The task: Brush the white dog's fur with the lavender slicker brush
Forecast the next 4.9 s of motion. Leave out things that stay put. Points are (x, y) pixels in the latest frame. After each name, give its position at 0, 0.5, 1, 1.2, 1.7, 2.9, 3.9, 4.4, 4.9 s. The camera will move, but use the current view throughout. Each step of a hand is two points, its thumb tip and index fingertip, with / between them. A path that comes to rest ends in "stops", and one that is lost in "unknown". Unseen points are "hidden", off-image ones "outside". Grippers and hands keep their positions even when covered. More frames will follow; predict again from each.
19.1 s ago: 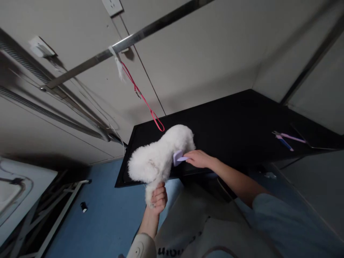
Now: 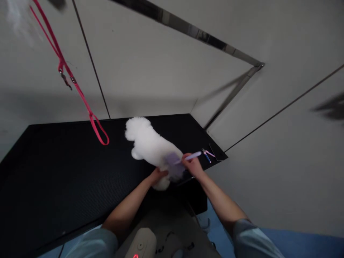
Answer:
lavender slicker brush: (177, 162) (178, 167) (179, 167) (181, 163) (180, 165) (170, 172) (191, 161) (197, 160) (196, 160)
fluffy white dog: (154, 149) (153, 155) (154, 157) (154, 155) hidden (151, 156) (157, 157) stops
left hand: (169, 172)/(168, 166) (167, 180)/(166, 172) (166, 180)/(166, 176) (166, 179)/(165, 176) unknown
right hand: (181, 164)/(184, 163) (181, 161)/(182, 162) (179, 164)/(179, 165) (183, 156)/(183, 155) (182, 158)/(182, 158) (173, 162)/(172, 159) (190, 161)/(189, 158) (193, 162)/(192, 159) (194, 163)/(193, 160)

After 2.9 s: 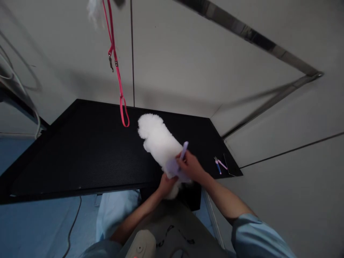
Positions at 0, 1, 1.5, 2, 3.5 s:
lavender slicker brush: (177, 166) (201, 162) (207, 163) (206, 163) (186, 172)
fluffy white dog: (162, 147) (167, 150) (169, 151) (168, 151) (165, 149)
left hand: (180, 176)/(178, 169) (182, 175)/(181, 169) (180, 170)/(179, 167) (179, 170)/(178, 167) (179, 173)/(177, 168)
right hand: (182, 156)/(182, 154) (199, 161)/(199, 158) (202, 164)/(203, 160) (203, 164)/(203, 162) (192, 157)/(192, 155)

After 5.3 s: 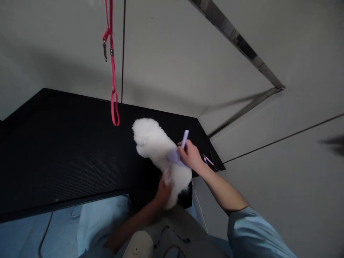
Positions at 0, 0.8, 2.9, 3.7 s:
lavender slicker brush: (178, 155) (173, 161) (173, 160) (161, 157)
fluffy white dog: hidden (161, 152) (153, 155) (148, 151)
right hand: (177, 151)/(178, 148) (174, 151)/(173, 146) (170, 161)/(168, 157) (167, 139)/(167, 139)

